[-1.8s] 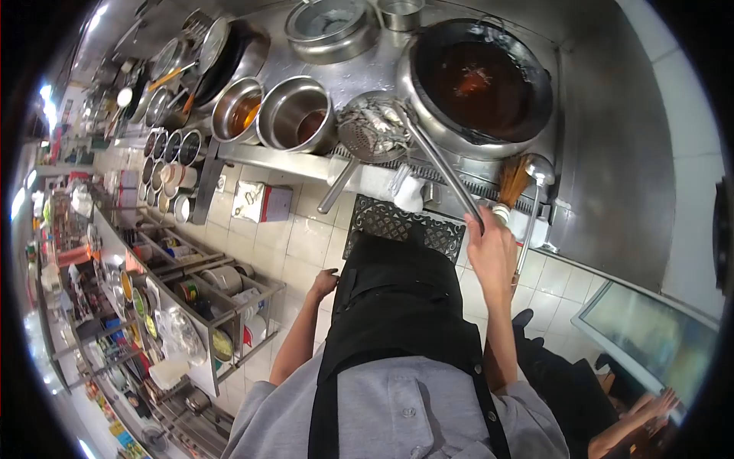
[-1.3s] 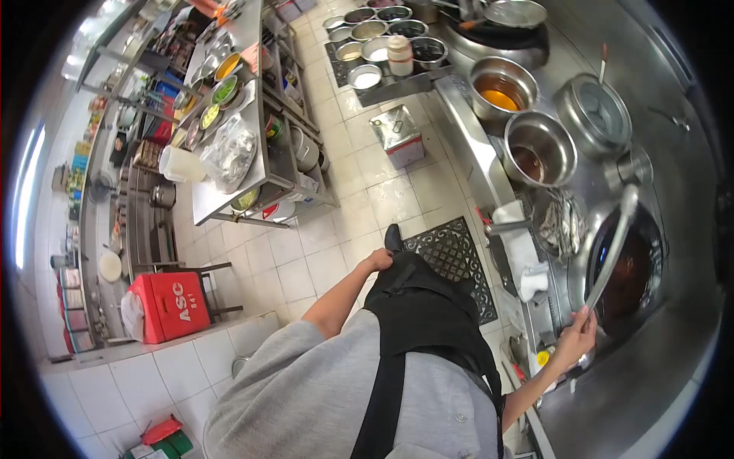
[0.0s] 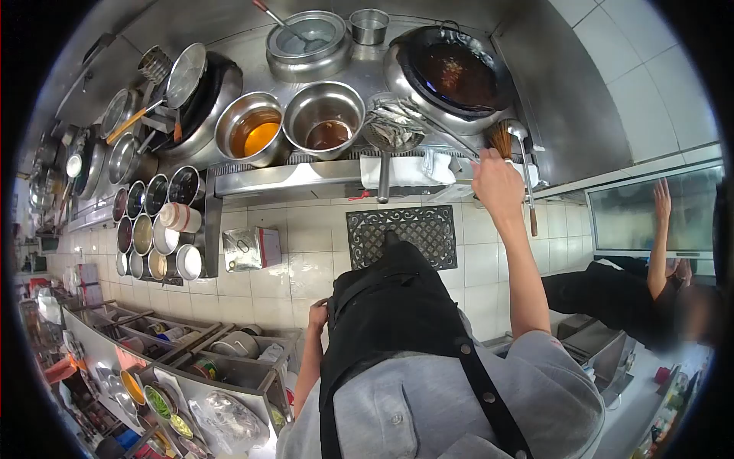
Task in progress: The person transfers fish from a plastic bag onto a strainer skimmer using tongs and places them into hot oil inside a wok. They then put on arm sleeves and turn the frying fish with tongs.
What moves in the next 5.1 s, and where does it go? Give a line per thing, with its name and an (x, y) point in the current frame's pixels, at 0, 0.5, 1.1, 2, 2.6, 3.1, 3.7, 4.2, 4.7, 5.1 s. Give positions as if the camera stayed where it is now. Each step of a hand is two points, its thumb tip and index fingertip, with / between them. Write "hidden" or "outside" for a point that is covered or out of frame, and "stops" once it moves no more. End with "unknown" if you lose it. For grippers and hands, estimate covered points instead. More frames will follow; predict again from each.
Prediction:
long metal tongs: (443, 132) (435, 122) (399, 116) (399, 114) (482, 89) (511, 79) (488, 128) (428, 128) (448, 122) (439, 100)
small silver fish: hidden hidden hidden hidden (437, 59) (493, 68) hidden hidden hidden hidden
left hand: (329, 304)/(330, 298) (338, 301)/(340, 297) (347, 304)/(346, 297) (347, 299)/(346, 291) (351, 296)/(352, 288) (362, 276)/(359, 271) (355, 281)/(356, 275) (352, 286)/(351, 280) (347, 292)/(347, 285) (339, 285)/(340, 278)
right hand: (477, 164)/(487, 163) (477, 141)/(475, 135) (436, 123)/(438, 123) (434, 121)/(436, 120) (524, 118)/(528, 115) (535, 96)/(535, 95) (516, 148)/(521, 147) (467, 142)/(469, 137) (481, 138)/(486, 135) (468, 109)/(472, 104)

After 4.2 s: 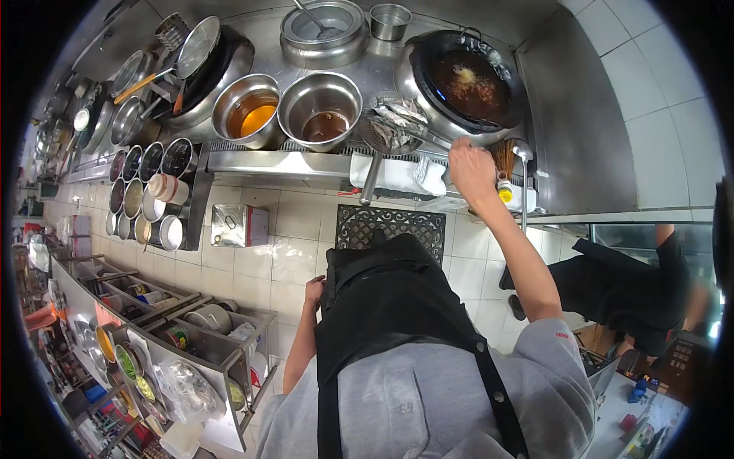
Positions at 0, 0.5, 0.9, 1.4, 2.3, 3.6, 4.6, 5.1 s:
long metal tongs: (423, 135) (445, 133) (440, 107) (430, 109) (503, 66) (468, 173) (454, 161) (454, 161)
small silver fish: hidden hidden hidden (377, 110) (472, 52) hidden hidden hidden
left hand: (325, 281)/(326, 274) (319, 286)/(321, 279) (312, 278)/(315, 271) (314, 290)/(316, 286) (315, 285)/(316, 278) (347, 279)/(349, 274) (321, 287)/(324, 284) (322, 293)/(318, 295)
right hand: (459, 156)/(462, 152) (474, 155)/(481, 153) (467, 122)/(472, 117) (463, 112)/(467, 104) (530, 84)/(533, 80) (491, 204)/(495, 199) (441, 343)/(438, 344) (405, 357)/(403, 351)

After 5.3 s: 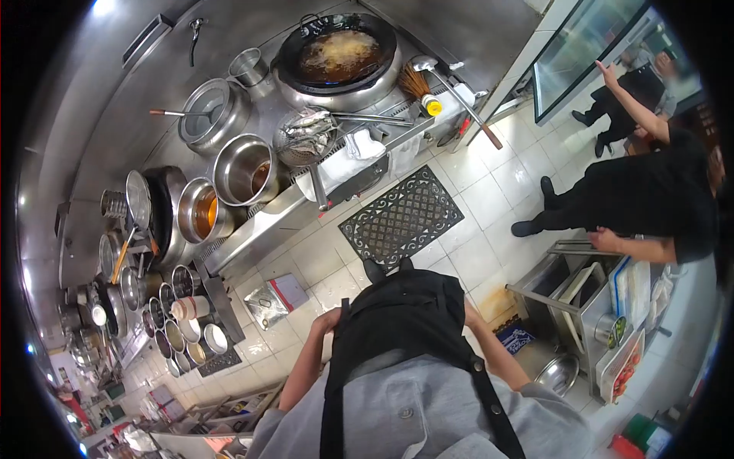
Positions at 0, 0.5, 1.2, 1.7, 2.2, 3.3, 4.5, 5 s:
black fabric arm sleeve: hidden hidden hidden (423, 322) (342, 289) (359, 272) (412, 314) (401, 274)
left hand: (354, 309)/(359, 318) (347, 319)/(341, 326) (268, 300)/(271, 293) (319, 299)/(330, 284) (315, 271)/(325, 267) (340, 245)/(377, 251) (412, 298)/(413, 301) (424, 310)/(415, 302)
right hand: (443, 303)/(440, 290) (426, 308)/(420, 295) (397, 322)/(390, 308) (429, 327)/(432, 314) (373, 297)/(375, 293) (384, 267)/(373, 255) (425, 324)/(425, 328) (445, 326)/(433, 315)

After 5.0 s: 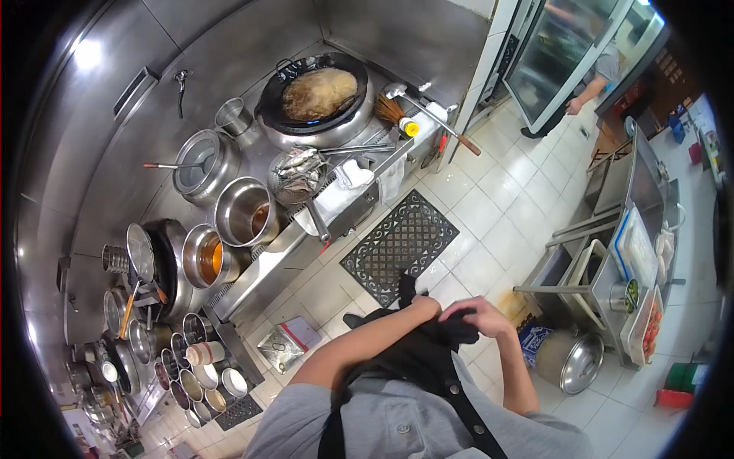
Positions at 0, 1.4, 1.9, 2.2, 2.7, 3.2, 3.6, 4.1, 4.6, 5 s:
black fabric arm sleeve: (409, 289) (392, 294) (394, 291) (389, 283) (380, 293) (325, 299) (275, 281) (286, 253) (322, 238) (358, 269)
left hand: (439, 319)/(429, 314) (422, 301)/(419, 295) (426, 312)/(419, 305) (415, 321)/(408, 310) (423, 297)/(421, 293) (316, 290)/(322, 281) (244, 280)/(251, 270) (275, 308)/(275, 299) (239, 291)/(236, 279) (306, 285)/(310, 261)
right hand: (463, 321)/(448, 313) (429, 328)/(426, 326) (435, 335)/(438, 337) (435, 335)/(432, 324) (403, 313)/(397, 310) (430, 271)/(430, 271) (311, 297)/(292, 267) (311, 193)/(310, 186) (445, 132)/(441, 124) (368, 236)/(364, 224)

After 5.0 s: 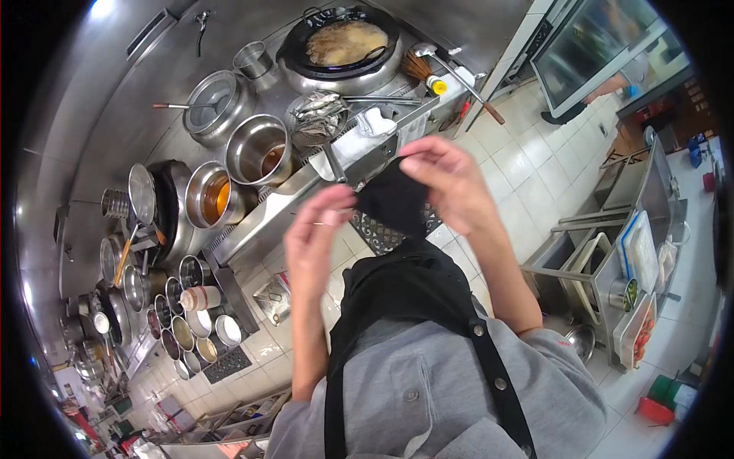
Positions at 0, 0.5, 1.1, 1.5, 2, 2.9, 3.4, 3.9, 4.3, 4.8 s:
black fabric arm sleeve: (393, 199) (423, 183) (407, 202) (389, 217) (376, 236) (327, 299) (330, 286) (333, 289) (337, 294) (347, 289)
left hand: (334, 210)/(340, 187) (410, 170)/(426, 171) (395, 194)/(391, 199) (388, 228)/(396, 224) (386, 227)/(392, 221) (321, 234)/(305, 232) (305, 207)/(309, 209) (315, 208)/(319, 210) (311, 203)/(314, 207) (338, 200)/(334, 198)
right hand: (410, 164)/(406, 152) (436, 157)/(433, 153) (418, 198)/(421, 192) (393, 223)/(397, 216) (377, 243)/(380, 243) (371, 342)/(371, 344) (343, 237)/(348, 244) (365, 249)/(370, 250) (373, 294)/(390, 295) (360, 251)/(362, 248)

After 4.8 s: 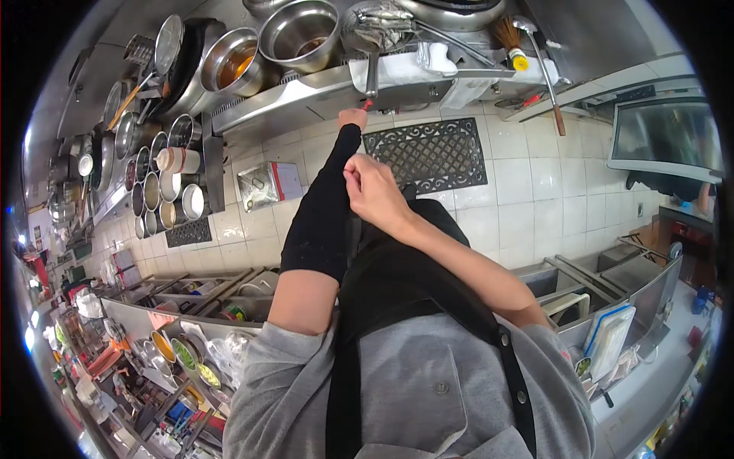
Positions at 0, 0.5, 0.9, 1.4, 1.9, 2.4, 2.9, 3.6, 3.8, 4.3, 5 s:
long metal tongs: (454, 42) (454, 42) (454, 42) (454, 42) (454, 42) (444, 34) (467, 29) (414, 6) (422, 2) (422, 9) (410, 10)
black fabric arm sleeve: (322, 207) (321, 194) (322, 178) (308, 192) hidden hidden hidden hidden hidden hidden hidden
left hand: (360, 114)/(357, 111) (364, 105)/(364, 102) (365, 98)/(365, 94) (344, 78)/(347, 77) (367, 199)/(368, 197) (331, 212)/(335, 206) (327, 191)/(330, 186) (327, 172)/(331, 167) (320, 185)/(326, 178) (329, 168)/(332, 163) (321, 181)/(328, 174)
right hand: (349, 175)/(353, 172) (323, 215)/(325, 207) (312, 242)/(312, 221) (317, 175)/(316, 172) (447, 173)/(444, 171) (469, 52)/(474, 42) (502, 62)/(510, 59) (456, 20)/(457, 14) (462, 15)/(468, 12) (463, 23)/(470, 21) (442, 21)/(453, 19)

